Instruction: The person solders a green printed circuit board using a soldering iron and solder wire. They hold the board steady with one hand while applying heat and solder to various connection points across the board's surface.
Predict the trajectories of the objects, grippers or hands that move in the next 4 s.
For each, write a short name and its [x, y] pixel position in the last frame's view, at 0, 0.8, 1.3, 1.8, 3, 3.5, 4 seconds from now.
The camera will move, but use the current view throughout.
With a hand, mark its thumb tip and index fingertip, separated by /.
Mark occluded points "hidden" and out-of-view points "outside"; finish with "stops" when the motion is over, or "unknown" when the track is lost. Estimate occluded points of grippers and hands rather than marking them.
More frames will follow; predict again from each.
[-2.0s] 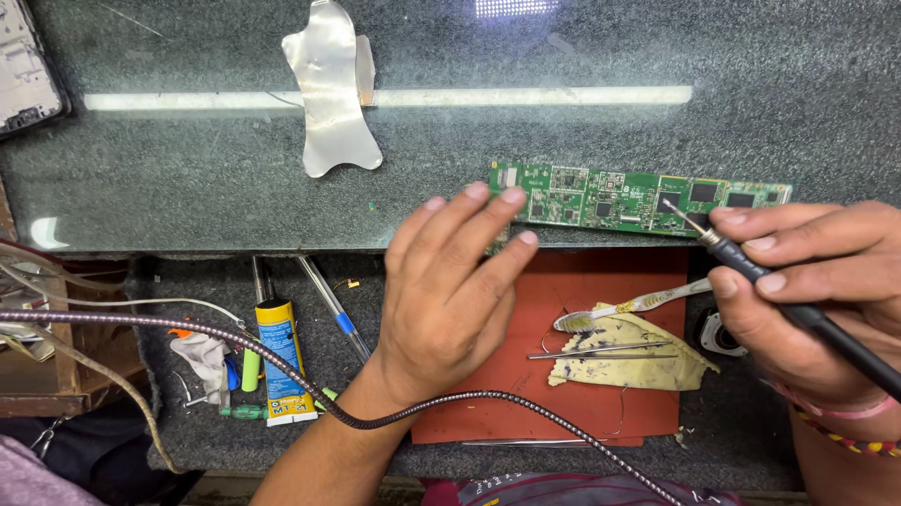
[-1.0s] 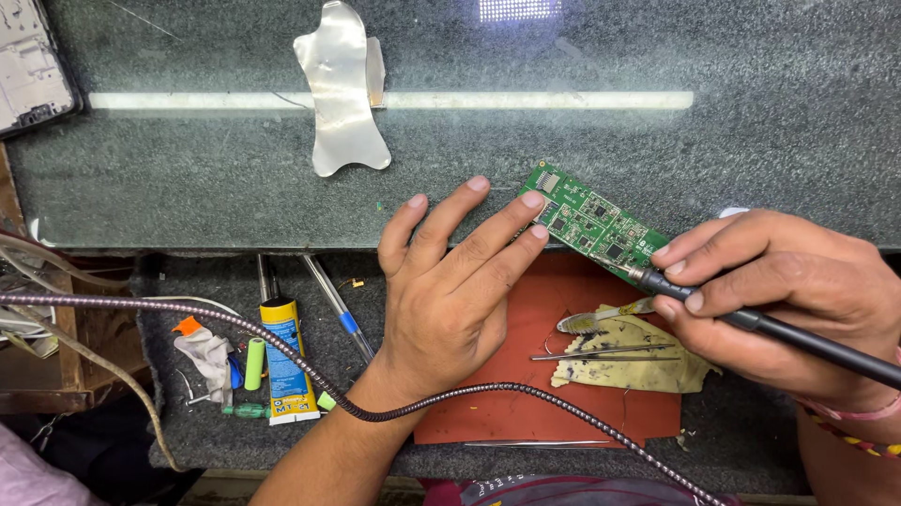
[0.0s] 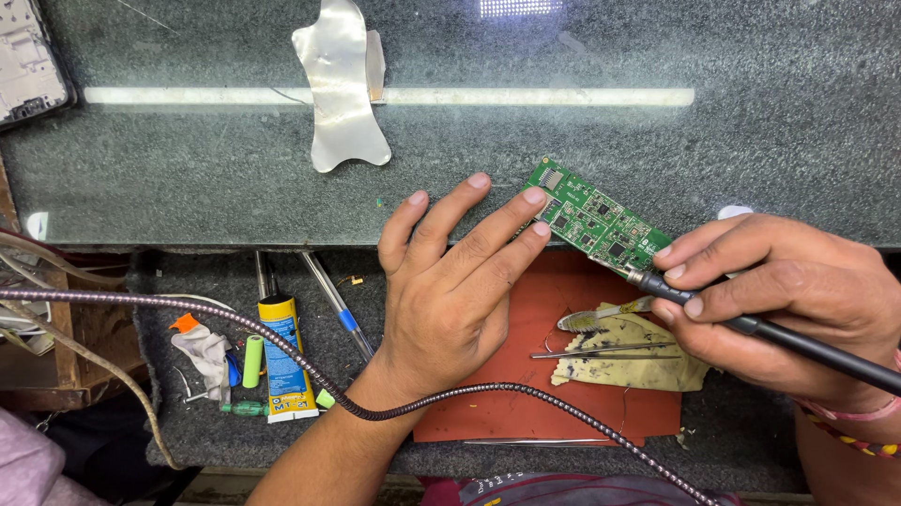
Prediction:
green printed circuit board: [641, 247] [642, 246] [641, 245] [638, 248] [638, 250] [638, 251] [636, 226]
black soldering iron: [753, 326] [753, 325] [761, 321] [770, 303] [764, 304] [765, 304] [782, 382]
left hand: [502, 256]/[542, 231] [499, 257]/[541, 230] [499, 258]/[542, 229] [531, 269]/[555, 232] [522, 266]/[556, 231] [524, 266]/[555, 231] [532, 260]/[545, 212]
right hand: [661, 313]/[699, 306] [663, 313]/[699, 307] [674, 311]/[713, 305] [687, 284]/[728, 283] [677, 285]/[715, 285] [682, 287]/[720, 288] [699, 366]/[720, 364]

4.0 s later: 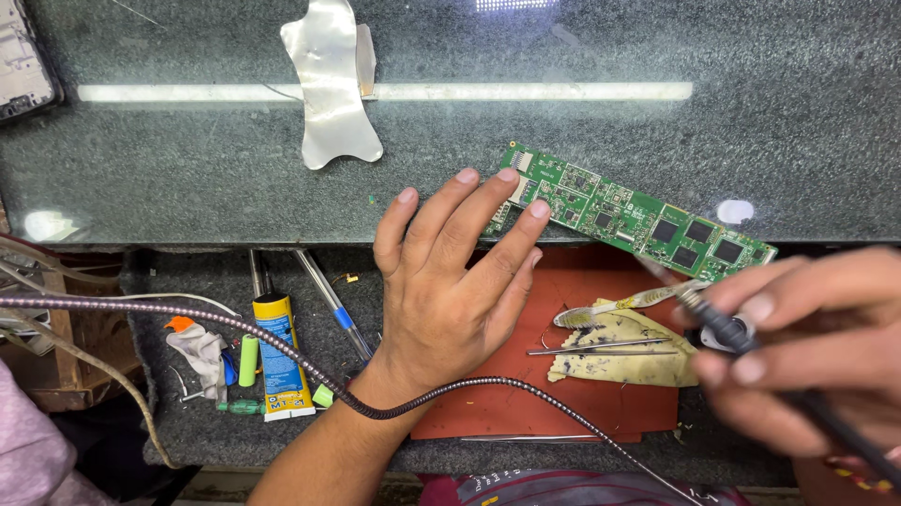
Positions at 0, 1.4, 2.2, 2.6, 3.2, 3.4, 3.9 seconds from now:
green printed circuit board: [633, 221] [625, 222] [622, 233] stops
black soldering iron: [781, 377] [732, 384] [787, 346] [771, 332] [761, 335] stops
right hand: [698, 362]/[719, 359] [654, 384]/[672, 372] [698, 315]/[728, 310] [682, 299]/[724, 304] [677, 301]/[703, 305] stops

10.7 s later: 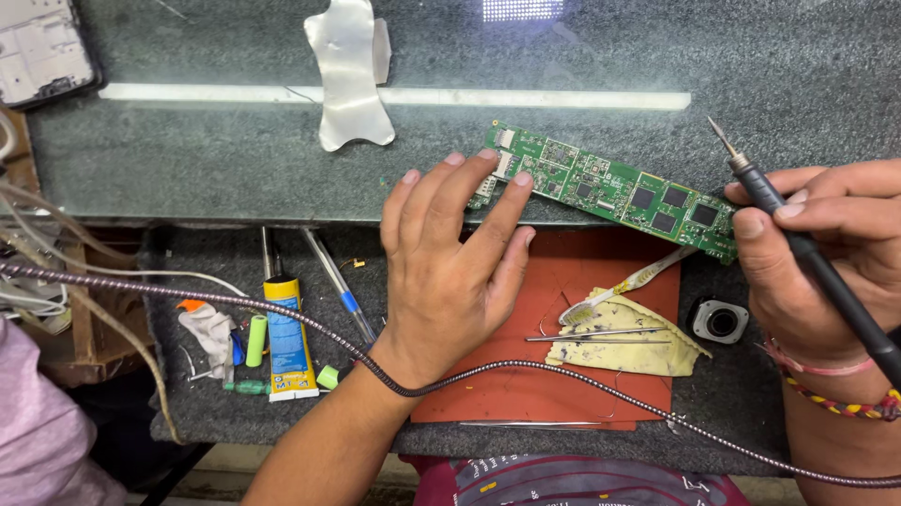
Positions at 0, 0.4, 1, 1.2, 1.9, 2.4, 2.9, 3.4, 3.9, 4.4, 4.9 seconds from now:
green printed circuit board: [614, 191] [613, 205] [613, 205] [613, 205] [613, 205] [613, 205] [616, 224] [605, 164] [620, 175] [615, 147] [617, 137]
black soldering iron: [805, 250] [785, 255] [763, 264] [762, 264] [759, 265] [765, 262] [846, 247] [875, 226] [778, 278] [757, 290] [740, 299]
yellow and blue glue tube: [289, 339] [289, 339] [181, 358] [78, 435] outside hidden hidden hidden hidden hidden hidden
left hand: [524, 233]/[529, 177] [411, 278]/[405, 259] [202, 367]/[164, 344] [43, 418]/[52, 380] [77, 354]/[86, 338] [452, 241]/[450, 199] [520, 247]/[521, 196] [534, 229]/[501, 184] [581, 293]/[562, 207] [561, 293]/[566, 207] [600, 296]/[571, 196]
right hand: [748, 216]/[793, 215] [728, 217]/[772, 220] [704, 220]/[744, 216] [703, 220]/[743, 216] [699, 222]/[738, 219] [711, 228]/[752, 221] [804, 225]/[837, 213] [816, 225]/[842, 219] [705, 239]/[750, 239] [680, 258]/[720, 255] [662, 280]/[687, 267]

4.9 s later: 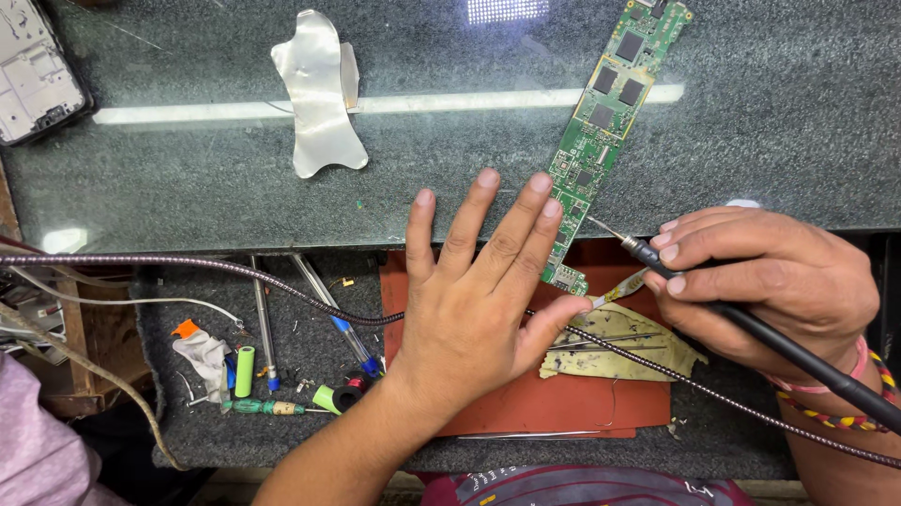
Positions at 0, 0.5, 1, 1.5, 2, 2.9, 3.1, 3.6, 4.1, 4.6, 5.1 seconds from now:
black soldering iron: [735, 313] [730, 314] [732, 312] [734, 311] [733, 309] [730, 332] [729, 331] [730, 331] [743, 328] stops
right hand: [652, 291]/[677, 278] [650, 293]/[672, 277] [653, 293]/[673, 276] [651, 284]/[676, 274] [649, 282]/[674, 274] [643, 318]/[660, 302] [642, 317]/[660, 300] [645, 316]/[663, 303] [667, 322]/[690, 315] [672, 333]/[690, 324] [669, 333]/[687, 323]

